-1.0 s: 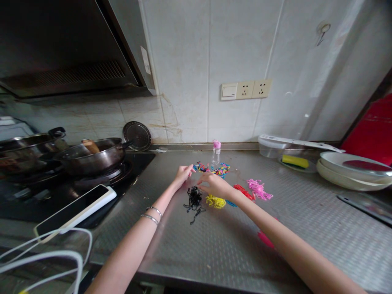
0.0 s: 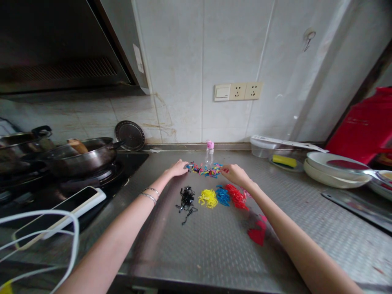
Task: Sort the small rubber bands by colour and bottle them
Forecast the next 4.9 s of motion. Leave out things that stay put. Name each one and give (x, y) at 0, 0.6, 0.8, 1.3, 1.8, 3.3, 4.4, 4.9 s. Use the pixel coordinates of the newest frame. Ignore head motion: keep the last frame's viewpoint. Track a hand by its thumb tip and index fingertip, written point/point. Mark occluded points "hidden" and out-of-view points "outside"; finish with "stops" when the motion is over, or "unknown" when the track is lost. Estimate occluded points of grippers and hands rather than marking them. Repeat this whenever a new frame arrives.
small blue rubber band: hidden hidden (189, 166) (198, 166) (221, 184) hidden hidden hidden
small pink rubber band: hidden hidden hidden hidden hidden (221, 169) (244, 185) hidden
left hand: (188, 170)/(189, 165) (189, 168)/(190, 168) (189, 167)/(190, 168) (195, 165)/(196, 167) (219, 183)/(222, 184) (183, 169)/(185, 168) (197, 172)/(197, 173) (201, 174)/(202, 175)
right hand: (223, 172)/(222, 173) (223, 173)/(222, 174) (223, 173)/(222, 174) (224, 172)/(223, 173) (228, 171)/(226, 172) (224, 170)/(223, 172) (249, 190)/(244, 191) (253, 197)/(247, 198)

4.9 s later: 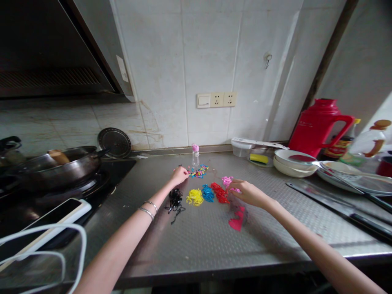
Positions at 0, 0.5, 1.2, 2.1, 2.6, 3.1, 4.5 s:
small black rubber band: (189, 175) (189, 176) (183, 188) hidden hidden hidden hidden
left hand: (188, 176)/(189, 177) (188, 177)/(189, 179) (183, 189)/(186, 189) (178, 183)/(180, 184) (188, 177)/(189, 177) (189, 175)/(189, 178) (197, 178)/(198, 175)
right hand: (232, 191)/(228, 193) (233, 191)/(230, 193) (210, 174)/(206, 174) (211, 175)/(206, 175) (214, 187)/(209, 188) (216, 181)/(211, 181) (206, 176)/(205, 178)

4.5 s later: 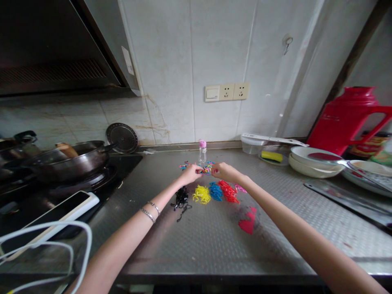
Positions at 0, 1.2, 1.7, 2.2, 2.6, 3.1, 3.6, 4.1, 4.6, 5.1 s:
small yellow rubber band: hidden hidden hidden hidden hidden hidden hidden hidden (210, 166) (200, 181)
left hand: (204, 175)/(205, 172) (223, 173)/(223, 174) (235, 172)/(233, 171) (192, 164)/(193, 167) (185, 165)/(187, 167) (177, 163)/(181, 166) (181, 166)/(182, 171) (182, 166)/(183, 172) stops
right hand: (214, 173)/(213, 175) (239, 174)/(237, 174) (251, 174)/(248, 175) (222, 186)/(220, 185) (223, 184)/(220, 184) (224, 178)/(220, 178) (216, 171)/(214, 171) (212, 170)/(210, 171) (213, 167)/(210, 167) (206, 182)/(201, 183)

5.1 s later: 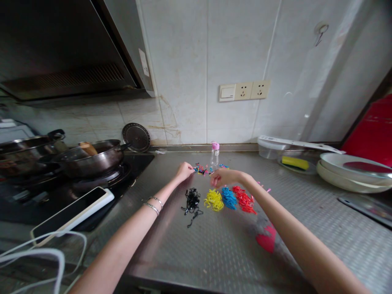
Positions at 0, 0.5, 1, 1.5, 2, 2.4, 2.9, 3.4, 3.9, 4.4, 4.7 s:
small black rubber band: hidden hidden (193, 168) (193, 171) (189, 183) (186, 190) hidden hidden hidden hidden hidden
left hand: (195, 171)/(194, 171) (192, 172)/(193, 173) (191, 168)/(192, 169) (193, 172)/(194, 172) (187, 182)/(189, 184) (185, 189)/(187, 191) (184, 190)/(186, 192) (193, 178)/(194, 179) (205, 174)/(205, 176) (204, 173)/(205, 175) (232, 179)/(232, 180)
right hand: (219, 187)/(213, 188) (219, 178)/(214, 179) (204, 173)/(201, 166) (195, 176)/(193, 173) (216, 178)/(213, 174) (240, 189)/(235, 183) (235, 199)/(232, 199) (237, 190)/(234, 186) (247, 189)/(242, 188) (249, 187)/(244, 188) (257, 174)/(252, 173)

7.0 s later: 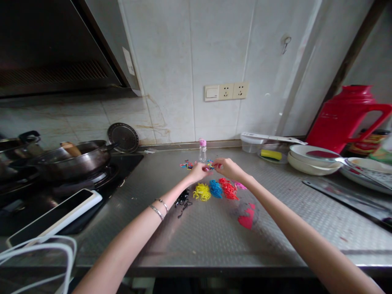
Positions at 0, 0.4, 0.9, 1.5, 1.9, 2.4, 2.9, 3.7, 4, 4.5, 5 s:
small black rubber band: (209, 168) (204, 168) (186, 179) hidden hidden hidden hidden hidden hidden hidden hidden
left hand: (213, 173)/(212, 171) (207, 169)/(206, 174) (184, 179)/(184, 180) (172, 179)/(175, 176) (166, 170)/(167, 172) (166, 170)/(166, 173) (166, 170)/(166, 174) (193, 170)/(193, 168) (204, 176)/(204, 175) (207, 179)/(206, 181) (208, 180)/(208, 182)
right hand: (217, 168)/(212, 167) (221, 171)/(214, 168) (220, 182)/(212, 178) (218, 178)/(211, 172) (219, 169)/(214, 166) (211, 167)/(211, 168) (211, 163)/(212, 165) (205, 164)/(205, 166) (206, 163)/(206, 165) (206, 182)/(203, 183) (214, 181)/(209, 181)

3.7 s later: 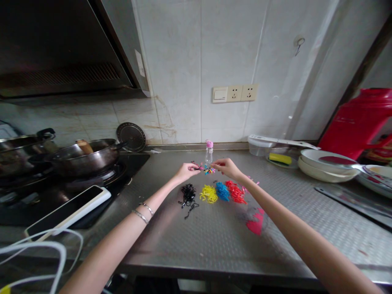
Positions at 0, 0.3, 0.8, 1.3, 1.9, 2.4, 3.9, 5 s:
small yellow rubber band: hidden hidden hidden hidden hidden hidden (194, 170) (204, 181)
left hand: (199, 171)/(199, 169) (210, 178)/(210, 176) (214, 181)/(213, 183) (214, 181)/(214, 183) (186, 182)/(186, 183) (178, 165)/(178, 171) (193, 171)/(194, 172) (203, 181)/(202, 182)
right hand: (212, 165)/(212, 167) (213, 164)/(213, 166) (213, 183)/(210, 184) (222, 183)/(216, 183) (230, 172)/(226, 172) (224, 166)/(222, 166) (213, 187)/(210, 189) (218, 174)/(215, 175)

